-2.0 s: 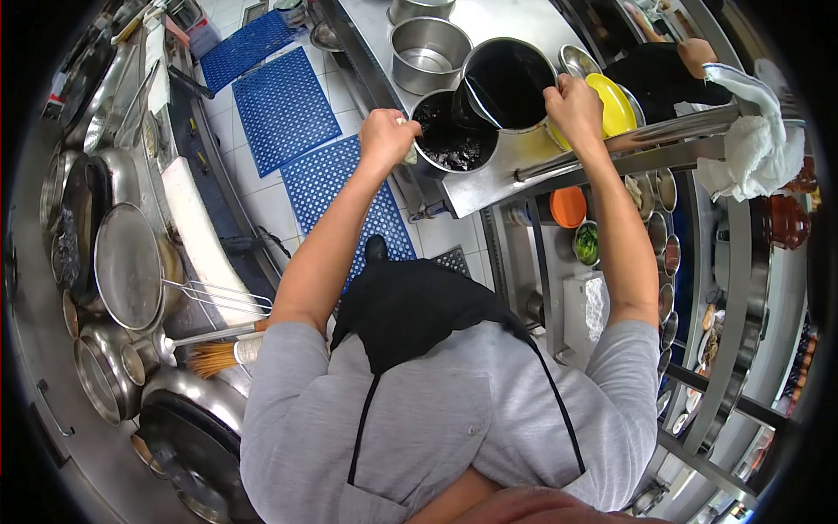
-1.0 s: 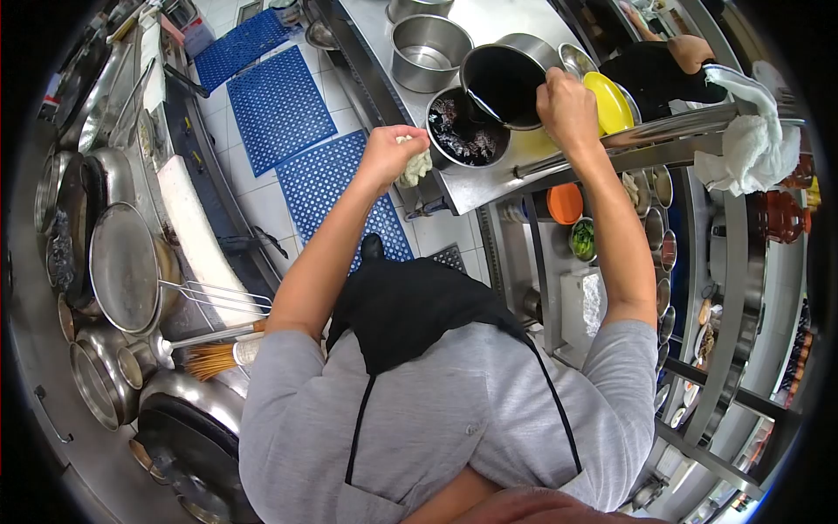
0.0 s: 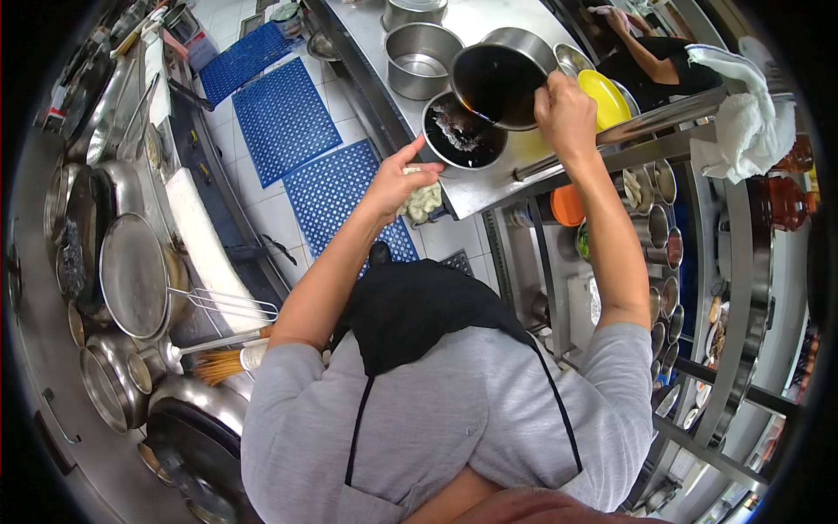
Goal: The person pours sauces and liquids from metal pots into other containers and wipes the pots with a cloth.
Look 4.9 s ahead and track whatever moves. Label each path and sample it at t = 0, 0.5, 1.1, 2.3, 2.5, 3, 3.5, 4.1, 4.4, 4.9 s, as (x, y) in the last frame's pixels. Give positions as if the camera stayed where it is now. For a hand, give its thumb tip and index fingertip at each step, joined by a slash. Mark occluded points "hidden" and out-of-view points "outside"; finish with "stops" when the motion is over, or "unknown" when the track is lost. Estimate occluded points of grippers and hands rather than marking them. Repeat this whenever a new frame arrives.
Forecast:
steel pot with dark sauce residue: (503, 81) (514, 69) (486, 62) (502, 60) (492, 62) (491, 70) (504, 81) (501, 81) (499, 77) (503, 69)
crumpled pale cloth: (422, 199) (406, 201) (394, 200) (394, 199) (392, 202) (395, 200) (392, 203) (392, 202) (389, 200) (384, 196)
left hand: (435, 177)/(424, 138) (416, 178)/(407, 144) (401, 179)/(396, 147) (401, 172)/(397, 145) (400, 174)/(396, 147) (402, 175)/(398, 148) (399, 180)/(397, 154) (397, 177)/(399, 154) (389, 171)/(394, 156) (372, 171)/(384, 160)
right hand: (542, 87)/(551, 90) (555, 82)/(552, 91) (534, 88)/(526, 90) (547, 82)/(540, 83) (541, 82)/(534, 85) (537, 89)/(531, 94) (555, 89)/(555, 94) (543, 102)/(554, 108) (540, 107)/(551, 117) (550, 107)/(563, 125)

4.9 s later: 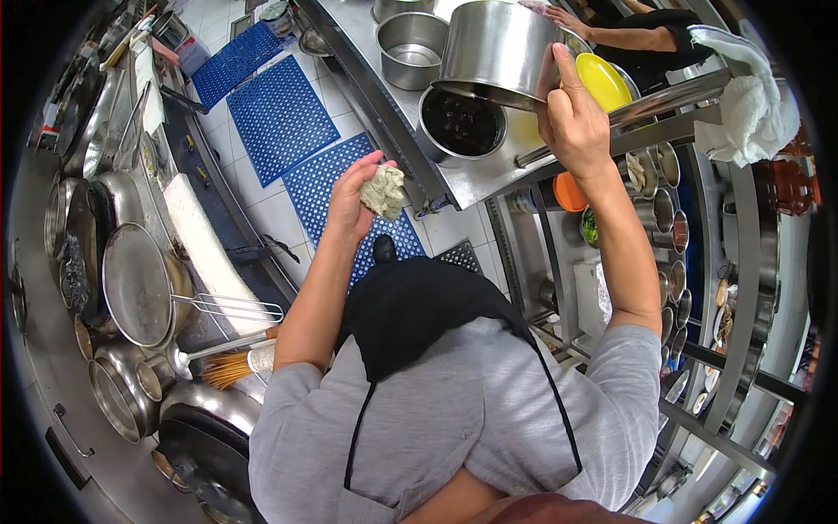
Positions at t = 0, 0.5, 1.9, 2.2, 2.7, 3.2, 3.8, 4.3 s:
steel pot with dark sauce residue: (499, 55) (503, 57) (507, 65) (518, 61) (440, 72) (298, 365) (327, 491) (344, 485)
crumpled pale cloth: (384, 190) (381, 186) (379, 184) (377, 189) (377, 287) (406, 407) (413, 489) (394, 488)
left hand: (370, 165)/(382, 154) (373, 170)/(377, 155) (374, 169)/(378, 153) (373, 176)/(376, 160) (384, 290)/(359, 272) (399, 412)/(381, 403) (410, 495)/(389, 487) (387, 499)/(368, 486)
right hand: (549, 92)/(564, 110) (557, 94)/(570, 112) (552, 78)/(555, 90) (546, 85)/(540, 81) (493, 93)/(480, 97) (334, 366)/(333, 360) (326, 505)/(331, 497) (382, 494)/(372, 490)

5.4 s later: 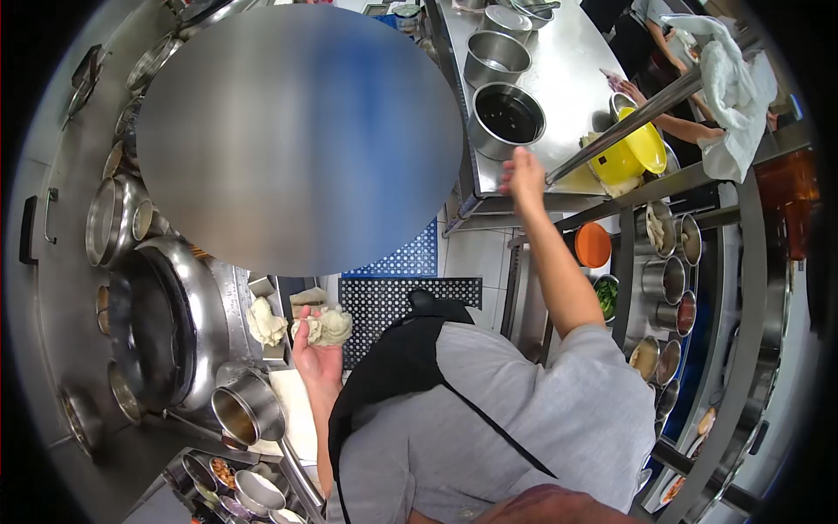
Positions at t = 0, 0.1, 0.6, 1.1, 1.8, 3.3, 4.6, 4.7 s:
steel pot of thin dark sauce: (507, 119) (507, 119) (506, 120) (485, 129) (272, 340) (164, 464) (176, 470) (173, 467)
crumpled pale cloth: (329, 326) (333, 326) (343, 324) (345, 342) (309, 498) outside outside outside
left hand: (301, 323)/(306, 306) (306, 324)/(310, 307) (317, 323)/(318, 307) (321, 342)/(321, 327) (289, 496)/(282, 481) outside outside outside
right hand: (519, 147)/(509, 155) (537, 136)/(528, 146) (530, 134)/(529, 138) (516, 143)/(514, 145) (279, 348)/(275, 344) (168, 467)/(167, 463) (166, 472)/(167, 471) (175, 490)/(178, 487)

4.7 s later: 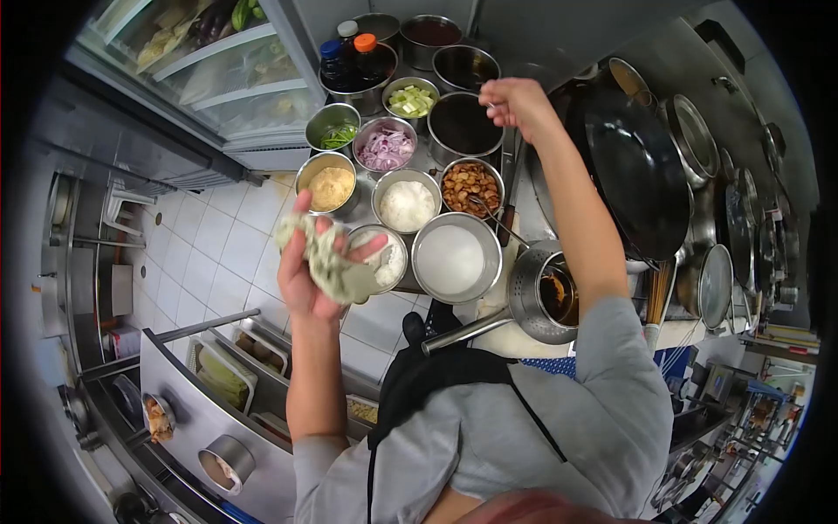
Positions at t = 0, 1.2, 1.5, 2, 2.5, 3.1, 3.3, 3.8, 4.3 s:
steel pot of thick glossy black sauce: (463, 127) (466, 122) (472, 107) (551, 185) (635, 390) (631, 485) (623, 492) stops
crumpled pale cloth: (333, 261) (416, 148) (411, 138) (458, 227) (616, 404) (648, 463) (643, 471) (646, 477) (618, 475)
left hand: (297, 231)/(307, 195) (425, 114)/(429, 116) (424, 98)/(428, 100) (477, 181)/(505, 178) (642, 395)/(638, 388) (655, 468)/(648, 472) (649, 478)/(643, 481) (655, 470)/(644, 481) (658, 484)/(662, 466)
right hand: (491, 85)/(486, 88) (497, 130)/(503, 124) (507, 118)/(511, 110) (603, 222)/(609, 210) (640, 429)/(650, 420) (621, 505)/(624, 506) (613, 510)/(615, 511) (643, 479)/(650, 484) (621, 480)/(615, 474)

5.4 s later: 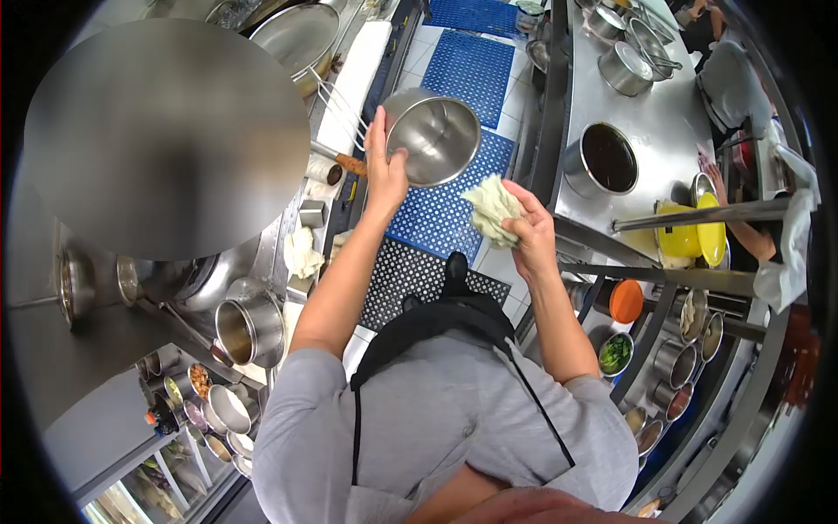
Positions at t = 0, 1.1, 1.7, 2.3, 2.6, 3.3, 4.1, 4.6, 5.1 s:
empty steel pot: (431, 138) (401, 236) (392, 234) (419, 256) (410, 264) (402, 268) (396, 310) (402, 274) (405, 279)
crumpled pale cloth: (494, 210) hidden (365, 289) (385, 282) (404, 281) (397, 241) (375, 291) (385, 305) (374, 298)
left hand: (403, 148)/(381, 109) (357, 230)/(361, 203) (353, 248)/(345, 203) (363, 245)/(392, 232) (365, 264)/(373, 233) (368, 277)/(369, 238) (360, 305)/(382, 266) (352, 273)/(369, 249) (355, 277)/(373, 251)
right hand: (505, 224)/(502, 183) (396, 298)/(389, 290) (379, 303)/(372, 294) (389, 283)/(388, 276) (411, 284)/(415, 279) (426, 266)/(406, 255) (410, 301)/(391, 300) (395, 302)/(394, 293) (384, 301)/(382, 295)

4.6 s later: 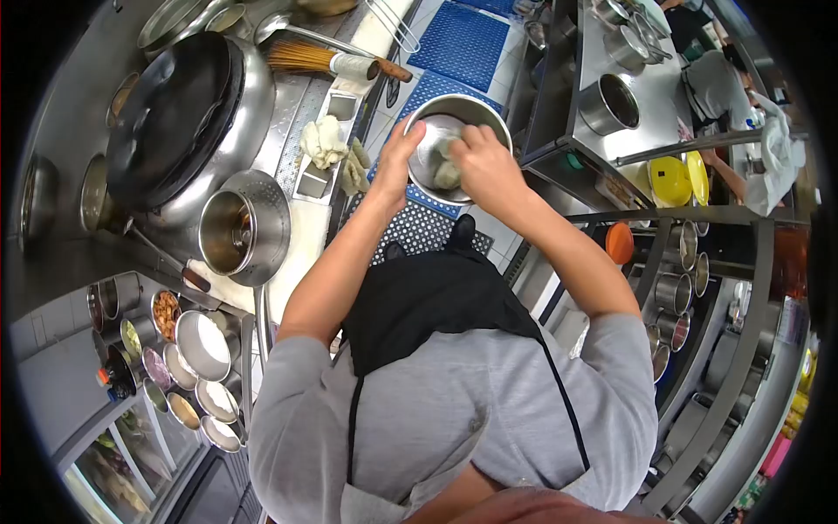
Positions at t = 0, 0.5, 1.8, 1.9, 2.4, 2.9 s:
empty steel pot: (457, 148) (461, 153) (445, 101) (457, 83) (542, 38) (542, 5)
crumpled pale cloth: (448, 168) (427, 169) (539, 183) (553, 181) (601, 67) (584, 15)
left hand: (419, 127)/(427, 119) (424, 129)/(432, 120) (404, 91)/(425, 91) (417, 77)/(437, 79) (524, 25)/(531, 36) (533, 6)/(541, 17)
right hand: (461, 163)/(461, 154) (439, 171)/(434, 167) (575, 190)/(564, 175) (568, 196)/(558, 187) (599, 78)/(602, 63) (584, 34)/(585, 24)

